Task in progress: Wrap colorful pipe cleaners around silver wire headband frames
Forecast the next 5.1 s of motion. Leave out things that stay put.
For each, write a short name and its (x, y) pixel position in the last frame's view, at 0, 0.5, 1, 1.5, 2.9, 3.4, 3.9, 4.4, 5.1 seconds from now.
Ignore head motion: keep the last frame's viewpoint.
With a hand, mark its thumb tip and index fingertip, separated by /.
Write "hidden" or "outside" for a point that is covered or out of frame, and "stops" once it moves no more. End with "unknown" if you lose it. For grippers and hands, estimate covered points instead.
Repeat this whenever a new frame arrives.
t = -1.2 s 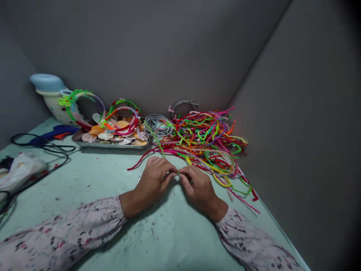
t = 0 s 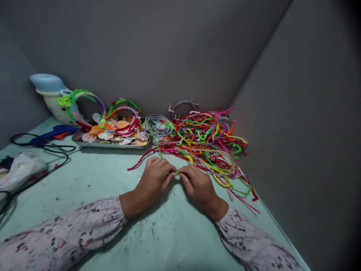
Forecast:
green pipe cleaner: (160, 153) (158, 155) (158, 154) (157, 155) (157, 155) (157, 155) (160, 156) (146, 179) (134, 221)
silver wire headband frame: hidden hidden hidden hidden hidden (176, 159) (178, 152) (176, 159) (175, 164)
left hand: (176, 173)/(176, 174) (176, 173)/(176, 174) (175, 174)/(175, 177) (175, 175)/(175, 178) (176, 173)/(176, 173) (174, 172)/(178, 165) (178, 183)/(183, 175) (174, 178)/(183, 173) (176, 173)/(178, 171)
right hand: (183, 176)/(178, 173) (183, 176)/(177, 173) (182, 177)/(177, 174) (182, 177)/(176, 174) (182, 176)/(177, 173) (191, 170)/(187, 165) (197, 166)/(195, 162) (194, 172)/(191, 167) (187, 176)/(181, 172)

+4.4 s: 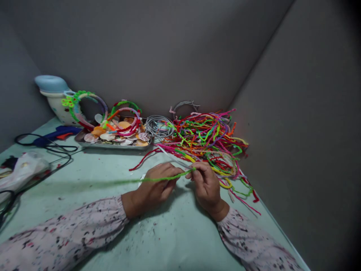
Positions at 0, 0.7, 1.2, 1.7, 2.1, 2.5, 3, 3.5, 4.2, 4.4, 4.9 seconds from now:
green pipe cleaner: (148, 180) (135, 221) (150, 224) (145, 224) (126, 217) (131, 153) (132, 151) (143, 145) (145, 144) (148, 142) (145, 146)
left hand: (175, 178)/(184, 174) (177, 174)/(179, 172) (178, 175)/(179, 175) (179, 177)/(177, 177) (179, 177)/(176, 177) (178, 176)/(175, 178) (179, 175)/(177, 174) (179, 175)/(177, 176) stops
right hand: (195, 173)/(192, 168) (188, 177)/(182, 172) (186, 178)/(181, 174) (186, 178)/(180, 174) (185, 179)/(180, 175) (185, 180)/(178, 176) (185, 178)/(179, 174) (185, 179)/(179, 175) (183, 179)/(178, 173) (187, 174)/(184, 164) (183, 177)/(179, 174)

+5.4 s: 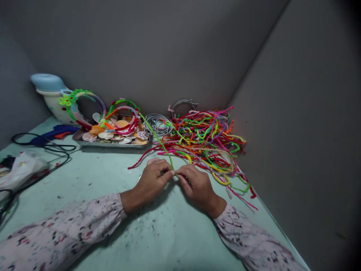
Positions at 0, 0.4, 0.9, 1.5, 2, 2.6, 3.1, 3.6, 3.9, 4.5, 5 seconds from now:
green pipe cleaner: (159, 139) (159, 144) (169, 139) (164, 140) (165, 148) (168, 146) (166, 147) (162, 154) (162, 154) (160, 156) (159, 157)
silver wire headband frame: (169, 158) (168, 161) (174, 174) (176, 168) stops
left hand: (175, 171)/(170, 178) (174, 172)/(170, 179) (176, 177)/(175, 174) (176, 177)/(182, 174) (177, 179)/(181, 176) (176, 177)/(179, 176) (175, 178)/(179, 176) (175, 177)/(178, 176) (175, 177)/(178, 175) (175, 179)/(177, 179) (175, 179)/(176, 180)
right hand: (181, 178)/(176, 175) (180, 178)/(176, 175) (185, 176)/(181, 175) (185, 179)/(182, 177) (188, 181)/(183, 178) (187, 181)/(181, 176) stops

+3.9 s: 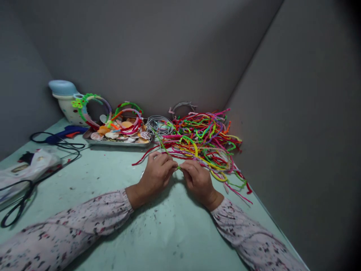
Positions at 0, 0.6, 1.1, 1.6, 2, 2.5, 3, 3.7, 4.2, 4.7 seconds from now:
green pipe cleaner: (164, 148) (162, 150) (161, 150) (162, 148) (155, 153) (173, 170) (170, 179) (171, 181) (170, 182) (163, 190)
right hand: (184, 171)/(180, 168) (184, 171)/(179, 168) (184, 172)/(179, 169) (191, 165)/(187, 161) (191, 165)/(187, 162) (186, 168)/(183, 165) (185, 170)/(180, 168) stops

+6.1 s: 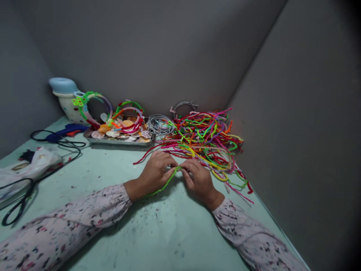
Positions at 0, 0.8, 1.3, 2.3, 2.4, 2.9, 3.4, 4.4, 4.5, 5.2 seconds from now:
green pipe cleaner: (158, 191) (161, 173) (149, 204) (138, 159) (139, 158) (145, 152) (151, 149) (163, 135) (164, 133) (159, 147)
silver wire headband frame: (175, 157) (184, 147) (177, 161) (174, 157) (174, 157) (173, 157) (173, 158) (175, 156) stops
left hand: (177, 168)/(177, 169) (188, 197)/(188, 197) (179, 168)/(179, 163) (178, 168)/(176, 172) (178, 168)/(176, 172) (178, 165)/(177, 171) (178, 165)/(175, 171) (177, 165)/(181, 163) stops
right hand: (184, 170)/(180, 167) (198, 156)/(196, 153) (186, 169)/(182, 165) (183, 172)/(179, 169) (183, 172)/(179, 170) (183, 170)/(179, 168) (183, 171)/(178, 168) (186, 168)/(181, 161) (186, 167)/(180, 160) (185, 167)/(181, 164)

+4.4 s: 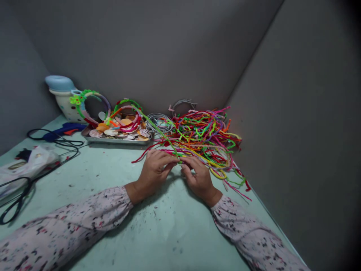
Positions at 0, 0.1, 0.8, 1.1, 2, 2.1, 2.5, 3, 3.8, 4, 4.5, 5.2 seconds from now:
green pipe cleaner: (161, 133) (163, 131) (158, 145) (161, 146) (161, 147) (161, 147) (160, 147) (160, 148) (160, 148) (157, 148) (168, 144) (144, 172)
left hand: (176, 164)/(180, 161) (176, 164)/(179, 161) (176, 164)/(178, 163) (176, 163)/(178, 163) (174, 163)/(176, 163) (174, 163)/(176, 164) (173, 164)/(176, 165) (172, 164)/(175, 167) (170, 167)/(177, 165) (169, 166)/(176, 165) (169, 161)/(172, 150) (175, 165)/(179, 161)

